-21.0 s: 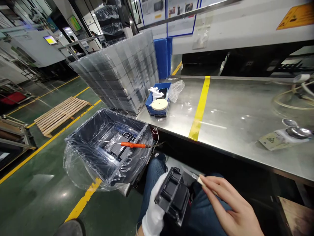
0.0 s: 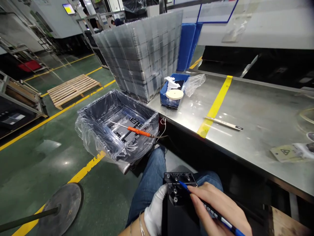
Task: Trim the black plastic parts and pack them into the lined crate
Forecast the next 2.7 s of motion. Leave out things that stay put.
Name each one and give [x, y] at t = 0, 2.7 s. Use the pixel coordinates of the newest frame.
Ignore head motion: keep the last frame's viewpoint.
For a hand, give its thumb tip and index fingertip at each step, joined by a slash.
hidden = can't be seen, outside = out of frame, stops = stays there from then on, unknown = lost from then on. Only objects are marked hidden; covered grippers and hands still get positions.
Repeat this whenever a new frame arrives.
blue marker pen: [212, 210] [222, 217]
left hand: [170, 185]/[187, 193] [164, 182]/[184, 190]
right hand: [193, 195]/[187, 191] [206, 202]/[201, 195]

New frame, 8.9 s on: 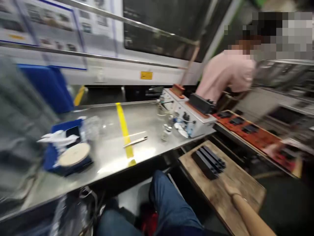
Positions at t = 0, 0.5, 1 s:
black plastic housing: [203, 166] [187, 175] [166, 186]

